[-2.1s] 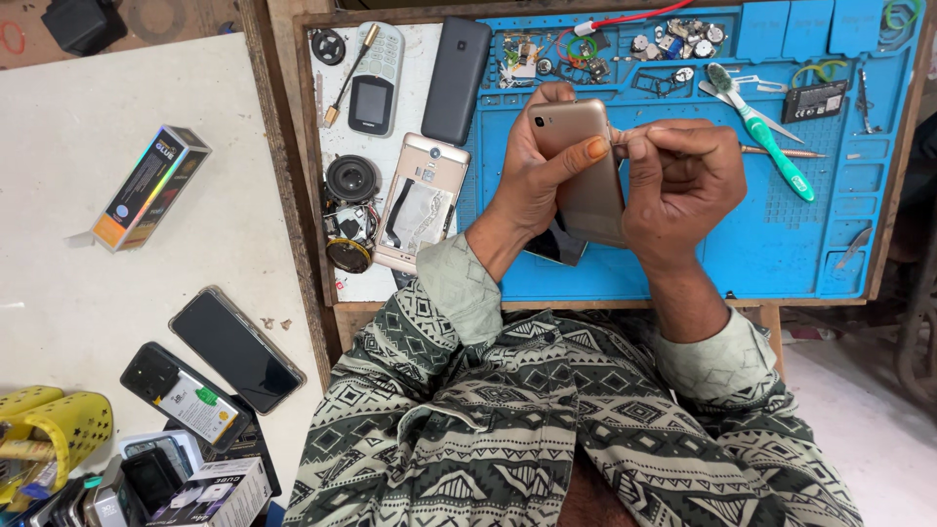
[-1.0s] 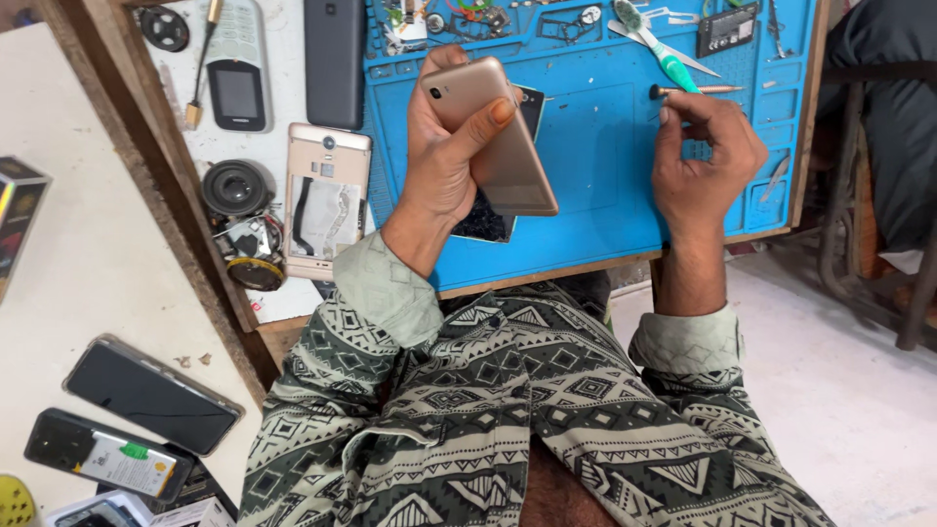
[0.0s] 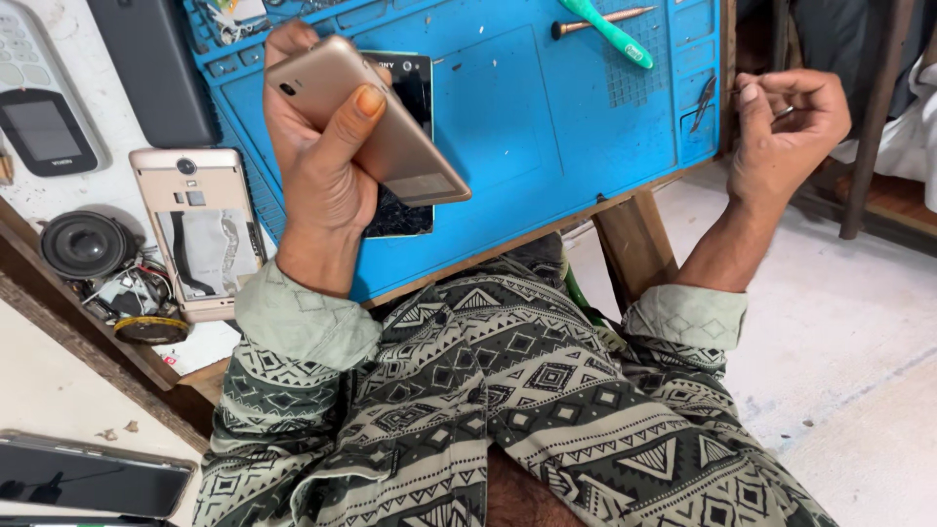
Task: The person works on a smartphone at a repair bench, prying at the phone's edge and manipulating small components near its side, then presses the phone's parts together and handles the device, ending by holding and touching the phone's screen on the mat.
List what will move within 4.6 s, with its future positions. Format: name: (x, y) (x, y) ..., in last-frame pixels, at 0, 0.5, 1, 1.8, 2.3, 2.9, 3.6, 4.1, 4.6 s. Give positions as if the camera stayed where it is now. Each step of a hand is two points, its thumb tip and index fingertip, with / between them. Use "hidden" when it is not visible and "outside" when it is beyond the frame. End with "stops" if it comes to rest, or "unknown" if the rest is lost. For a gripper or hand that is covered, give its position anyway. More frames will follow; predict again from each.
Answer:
gold ASUS smartphone: (369, 124) (387, 126) (450, 147) (467, 144) (473, 146) (474, 146) (450, 116) (462, 103) (461, 104)
thin SIM ejector pin: (736, 85) hidden hidden outside outside outside hidden hidden hidden
left hand: (372, 101)/(318, 54) (402, 95)/(343, 48) (484, 135)/(435, 62) (506, 147)/(476, 69) (514, 146)/(486, 66) (512, 144)/(487, 68) (460, 67)/(425, 9) (476, 56)/outside (485, 61)/outside
right hand: (753, 79)/(776, 82) outside outside outside outside outside outside (511, 36)/(504, 6) (495, 25)/outside

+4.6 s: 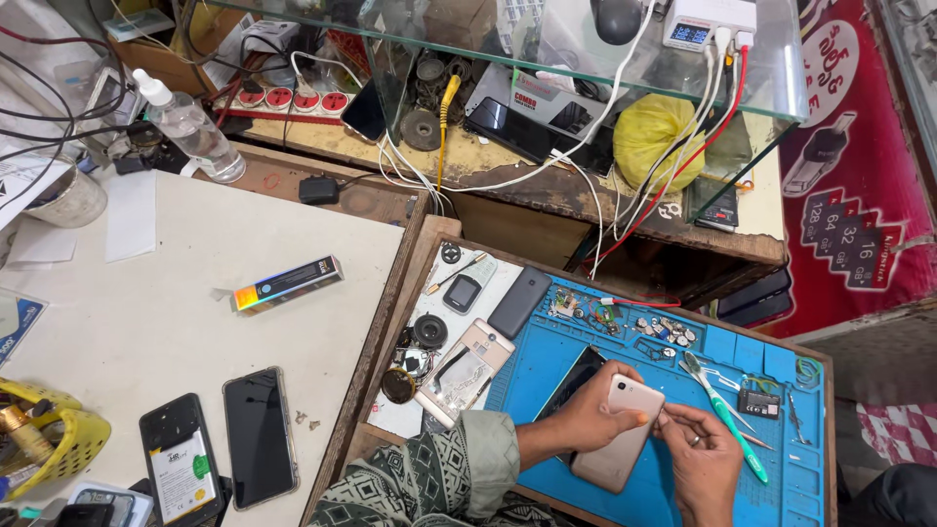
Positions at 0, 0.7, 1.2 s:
small SIM card tray: hidden (661, 417) (658, 440)
left hand: (650, 419)/(642, 379) (646, 424)/(636, 384) (635, 438)/(629, 400)
right hand: (660, 410)/(666, 397) (662, 412)/(666, 401) (664, 442)/(671, 440)

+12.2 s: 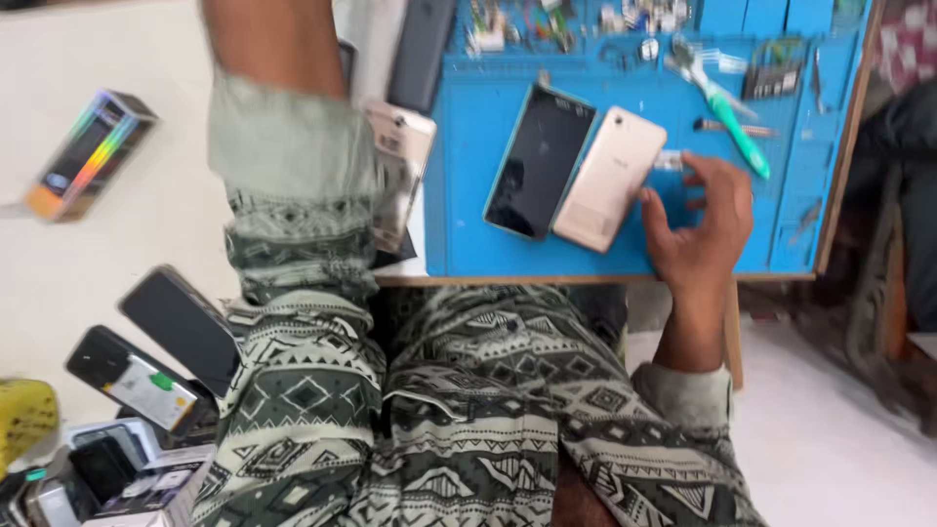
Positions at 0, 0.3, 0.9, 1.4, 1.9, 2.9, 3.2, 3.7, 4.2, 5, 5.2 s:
gold ASUS smartphone: (609, 179) (614, 182) (648, 204) (679, 221) (692, 202) (575, 118) (585, 79) (557, 95) (556, 94) (522, 102) (494, 160)
black Sony smartphone with green edge: (539, 161) (539, 161) (554, 158) (558, 155) (453, 109) (389, 110) stops
right hand: (647, 194)/(686, 161) (600, 228)/(656, 150) (631, 215)/(704, 141) (739, 201)/(747, 202) (760, 186)/(764, 175) (615, 151)/(575, 125) (609, 133)/(573, 124) (585, 155)/(578, 131) (586, 162)/(579, 133) (538, 247)/(555, 232) (519, 292)/(530, 265)

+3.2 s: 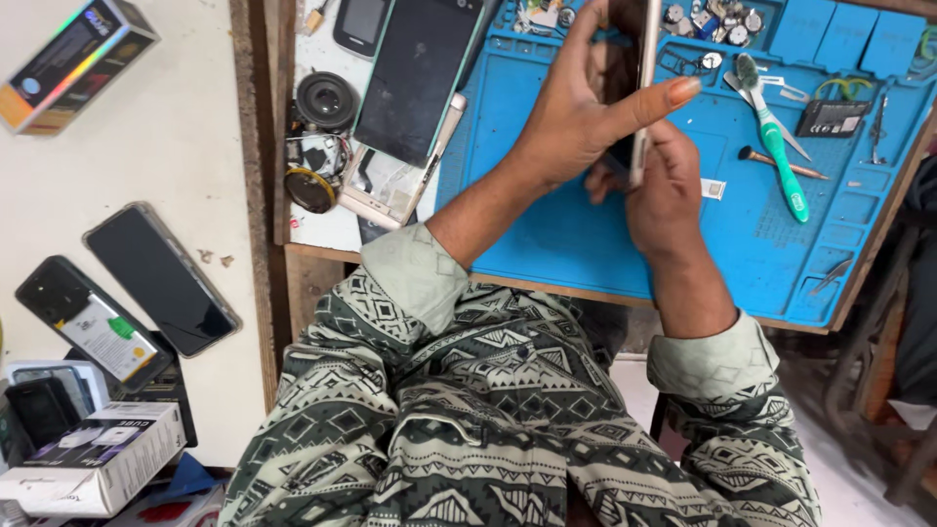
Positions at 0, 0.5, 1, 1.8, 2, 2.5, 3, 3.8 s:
gold ASUS smartphone: (632, 81) (597, 93) (596, 92) (560, 98) (516, 157) (501, 177) (554, 271) (548, 317)
left hand: (664, 105)/(638, 11) (640, 119)/(606, 33) (645, 122)/(591, 31) (618, 115)/(542, 5) (563, 174)/(491, 72) (539, 213)/(464, 99) (574, 316)/(550, 206) (572, 348)/(570, 290)
right hand: (649, 145)/(609, 128) (615, 165)/(613, 137) (614, 172)/(613, 139) (545, 254)/(567, 241) (515, 297)/(533, 271) (539, 311)/(539, 299) (566, 375)/(551, 349) (671, 349)/(694, 345)

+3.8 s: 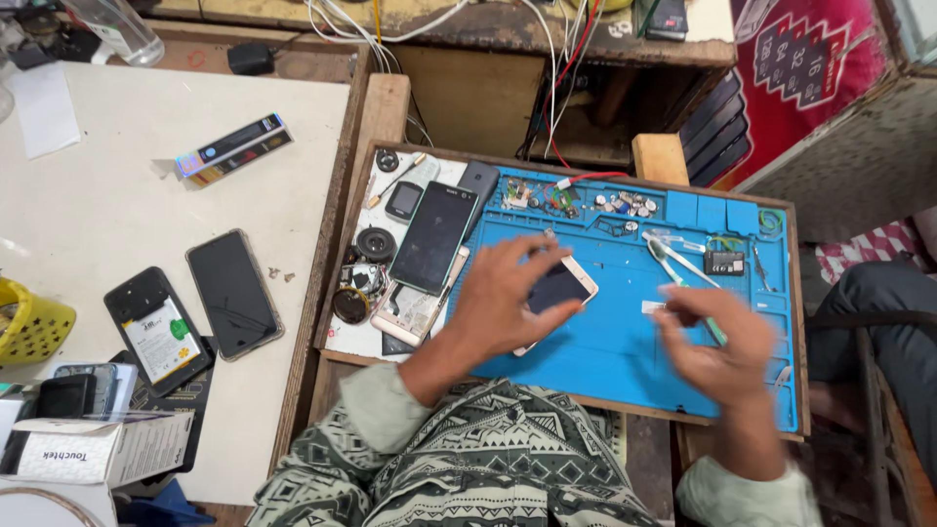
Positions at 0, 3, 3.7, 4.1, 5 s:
gold ASUS smartphone: (553, 296) (536, 261) (557, 279) (558, 273) (555, 251)
left hand: (576, 320)/(567, 253) (611, 319)/(600, 179) (567, 307)/(562, 236) (575, 268)/(550, 204) (576, 251)/(525, 196)

